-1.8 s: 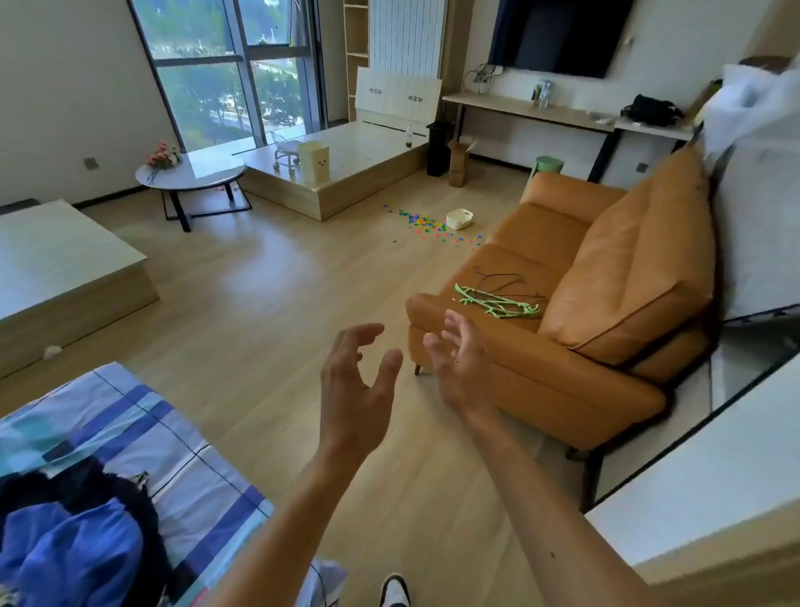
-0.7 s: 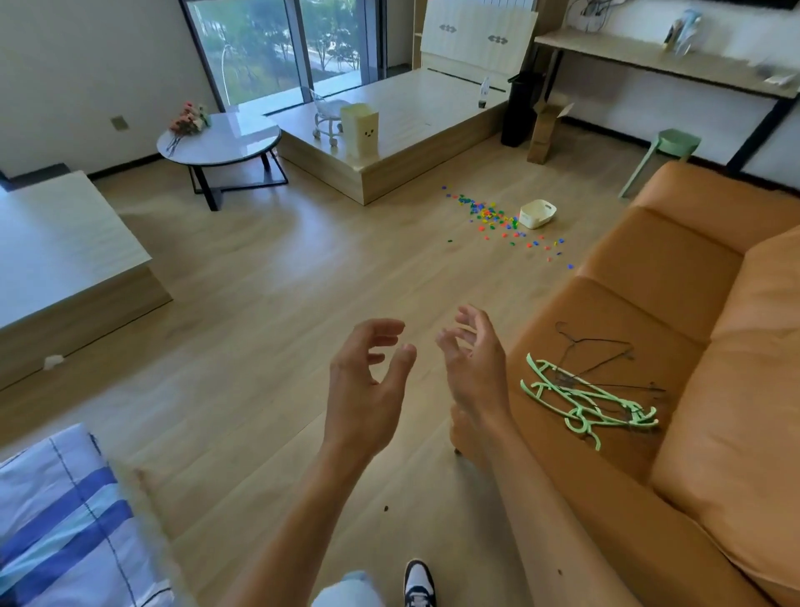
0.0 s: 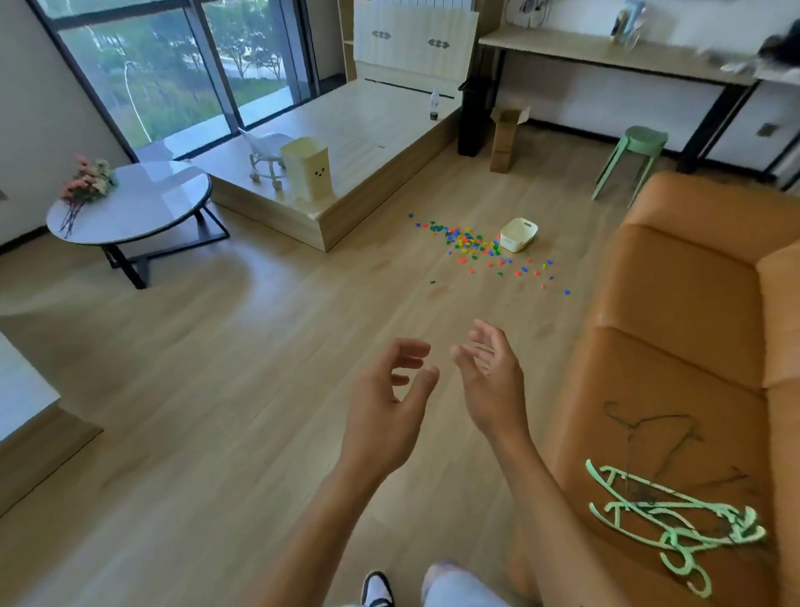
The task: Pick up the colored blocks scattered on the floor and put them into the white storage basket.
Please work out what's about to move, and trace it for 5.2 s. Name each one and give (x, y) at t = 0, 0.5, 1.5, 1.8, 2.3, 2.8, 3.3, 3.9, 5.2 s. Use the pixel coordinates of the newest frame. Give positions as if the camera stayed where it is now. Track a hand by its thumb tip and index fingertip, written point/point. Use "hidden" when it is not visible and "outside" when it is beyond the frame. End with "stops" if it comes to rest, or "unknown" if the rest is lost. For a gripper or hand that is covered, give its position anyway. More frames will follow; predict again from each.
left hand: (431, 364)/(434, 351) (423, 192)/(425, 184) (457, 94)/(459, 93) (466, 96)/(468, 97) (458, 121)/(459, 122) (436, 185)/(436, 185) (420, 214)/(420, 212) (414, 216)/(415, 212) (431, 213)/(433, 217)
right hand: (455, 345)/(474, 319) (443, 204)/(458, 192) (468, 119)/(476, 116) (476, 117)/(482, 115) (465, 130)/(469, 131) (438, 189)/(442, 185) (428, 214)/(430, 209) (422, 219)/(422, 215) (428, 218)/(429, 217)

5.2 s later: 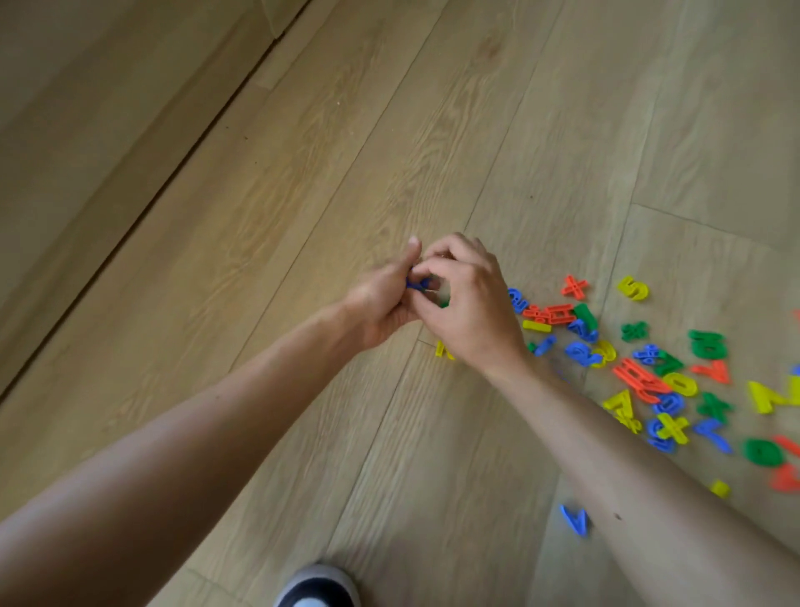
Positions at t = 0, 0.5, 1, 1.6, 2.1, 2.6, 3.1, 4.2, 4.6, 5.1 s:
handful of colored plastic numbers: (410, 290) (398, 289) (434, 262) (447, 266) (437, 301) (441, 306) (450, 307) (642, 260) outside outside
handful of colored plastic numbers: hidden (446, 325) (448, 323) (474, 296) (469, 299) (467, 301) (470, 302) (762, 273) outside outside
left hand: (417, 238)/(435, 269) (414, 298)/(391, 278) (436, 256)/(423, 250) (456, 274)/(443, 255) (445, 303)/(428, 296) (444, 308)/(435, 295) (456, 308)/(452, 286) (665, 271)/(649, 256) outside outside
right hand: (407, 292)/(412, 279) (429, 331)/(445, 303) (458, 335)/(450, 312) (474, 305)/(472, 278) (456, 317)/(468, 277) (466, 310)/(462, 283) (462, 311)/(463, 285) (712, 293)/(707, 259) outside outside

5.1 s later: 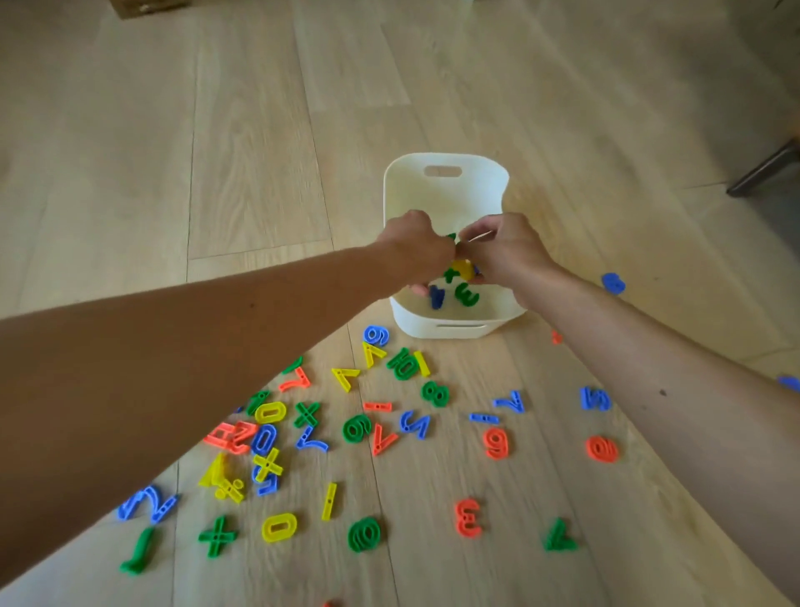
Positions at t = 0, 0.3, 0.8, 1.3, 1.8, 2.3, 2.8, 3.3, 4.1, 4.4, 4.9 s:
handful of colored plastic numbers: (438, 257) (433, 300) hidden hidden hidden hidden hidden hidden hidden hidden hidden
handful of colored plastic numbers: hidden hidden hidden hidden hidden hidden hidden hidden (170, 444) (176, 440) (181, 461)
handful of colored plastic numbers: hidden hidden hidden hidden outside outside outside (280, 534) (267, 512) (256, 453) (262, 453)
blue plastic angle sign: outside outside outside outside outside outside outside (167, 577) hidden hidden hidden
left hand: (442, 245)/(434, 251) (439, 235)/(435, 237) outside/(301, 560) outside outside outside outside (177, 579)/(170, 561) (169, 415)/(159, 411) (173, 413)/(175, 406) (214, 466)/(198, 396)
right hand: (451, 251)/(460, 241) (470, 235)/(456, 227) (328, 546)/(307, 517) outside outside outside outside (289, 544)/(280, 528) (277, 523)/(271, 503) (265, 459)/(257, 442) (250, 508)/(230, 398)

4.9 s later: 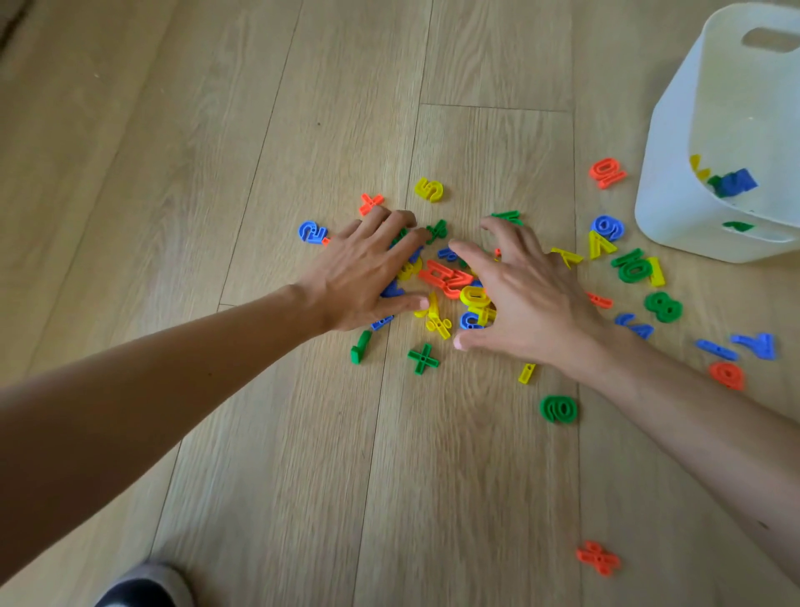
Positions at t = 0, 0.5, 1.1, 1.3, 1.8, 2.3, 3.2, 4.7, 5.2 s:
handful of colored plastic numbers: (400, 285) (429, 300) (434, 292) (436, 286) (431, 291) (433, 288) outside (720, 169) hidden
handful of colored plastic numbers: (476, 302) (471, 295) (459, 287) (455, 280) (454, 279) (498, 277) outside (760, 188) hidden
yellow plastic number 5: (429, 189) (429, 189) (429, 189) (429, 189) (429, 189) (429, 189) (429, 189) (429, 189) (435, 208)
left hand: (433, 298)/(421, 233) (459, 321)/(442, 253) (444, 301)/(422, 268) (445, 294)/(421, 268) (442, 297)/(414, 272) (446, 292)/(419, 276) outside (447, 106)/(448, 99) (435, 216)/(453, 185)
right hand: (455, 346)/(456, 242) (459, 312)/(456, 269) (454, 309)/(456, 276) (452, 303)/(455, 269) (457, 288)/(447, 256) (479, 277)/(481, 256) outside (542, 165)/(574, 134) (489, 223)/(517, 170)

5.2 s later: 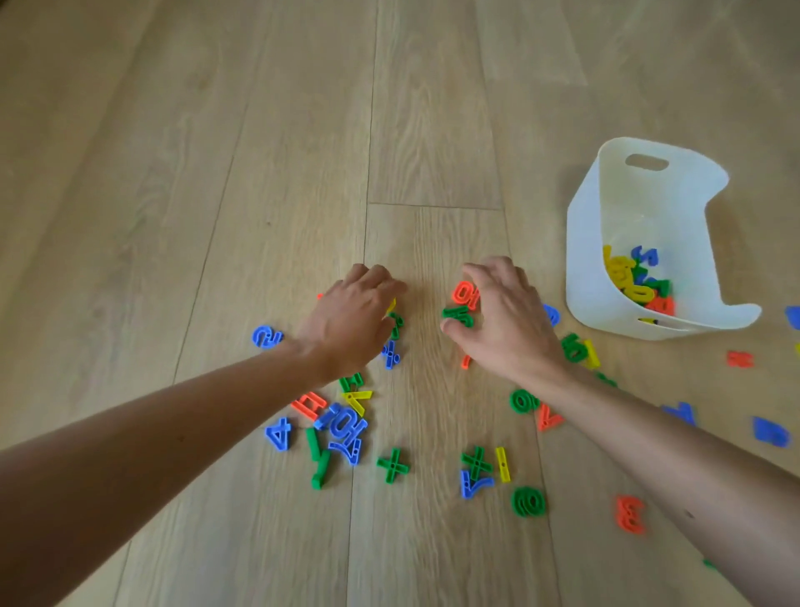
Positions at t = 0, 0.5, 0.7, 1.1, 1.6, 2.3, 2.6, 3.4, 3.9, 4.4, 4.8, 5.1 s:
handful of colored plastic numbers: hidden hidden hidden hidden hidden (254, 372) (267, 395) (308, 422) (303, 427) (305, 427) (304, 424) (314, 418)
handful of colored plastic numbers: (462, 307) (455, 317) (453, 318) (452, 322) (436, 342) (391, 367) (333, 418) (346, 423) (348, 422) (346, 423) (338, 417) (336, 411)
yellow plastic number 5: (390, 305) (393, 315) (395, 319) (398, 328) (267, 346) hidden hidden (235, 385) stops
left hand: (391, 316)/(405, 284) (415, 341)/(414, 317) (419, 349)/(418, 320) (409, 328)/(413, 314) (282, 349)/(285, 326) (268, 355)/(263, 343) (294, 444)/(291, 350) (342, 461)/(329, 376) (334, 436)/(306, 394) (325, 426)/(314, 398) (331, 429)/(318, 386) (329, 418)/(312, 401)
right hand: (443, 321)/(462, 271) (444, 334)/(449, 301) (443, 338)/(442, 295) (448, 344)/(445, 313) (432, 359)/(425, 329) (389, 377)/(379, 371) (327, 427)/(318, 417) (340, 439)/(353, 413) (344, 425)/(360, 407) (349, 427)/(346, 385) (336, 412)/(351, 399) (331, 399)/(347, 398)

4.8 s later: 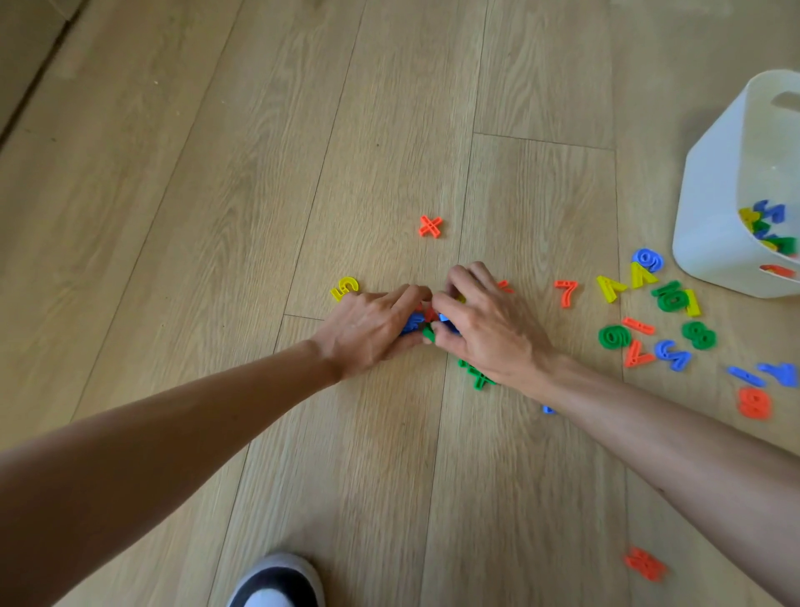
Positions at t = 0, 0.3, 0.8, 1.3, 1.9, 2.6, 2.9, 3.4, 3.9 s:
handful of colored plastic numbers: (412, 323) (420, 320) (430, 289) (579, 214) outside outside hidden hidden hidden
handful of colored plastic numbers: (442, 322) (443, 315) (468, 281) (727, 206) outside outside hidden hidden hidden
bunch of green plastic numbers: hidden hidden (468, 355) (468, 355) (468, 355) (468, 355) (468, 355) (463, 352) (478, 300)
yellow plastic number 5: (344, 289) (344, 289) (344, 289) (344, 289) (344, 289) (344, 289) (351, 296) (362, 308) (413, 316)
left hand: (435, 331)/(422, 295) (434, 321)/(414, 309) (441, 291)/(419, 298) (599, 215)/(561, 244) outside (739, 115)/(714, 145) (418, 245)/(416, 234) (366, 322)/(371, 291) (415, 329)/(427, 299)
right hand: (438, 319)/(450, 312) (434, 307)/(448, 309) (454, 268)/(457, 284) (715, 168)/(690, 199) outside (752, 204)/(735, 203) (499, 322)/(500, 293) (467, 370)/(448, 333) (483, 317)/(466, 285)

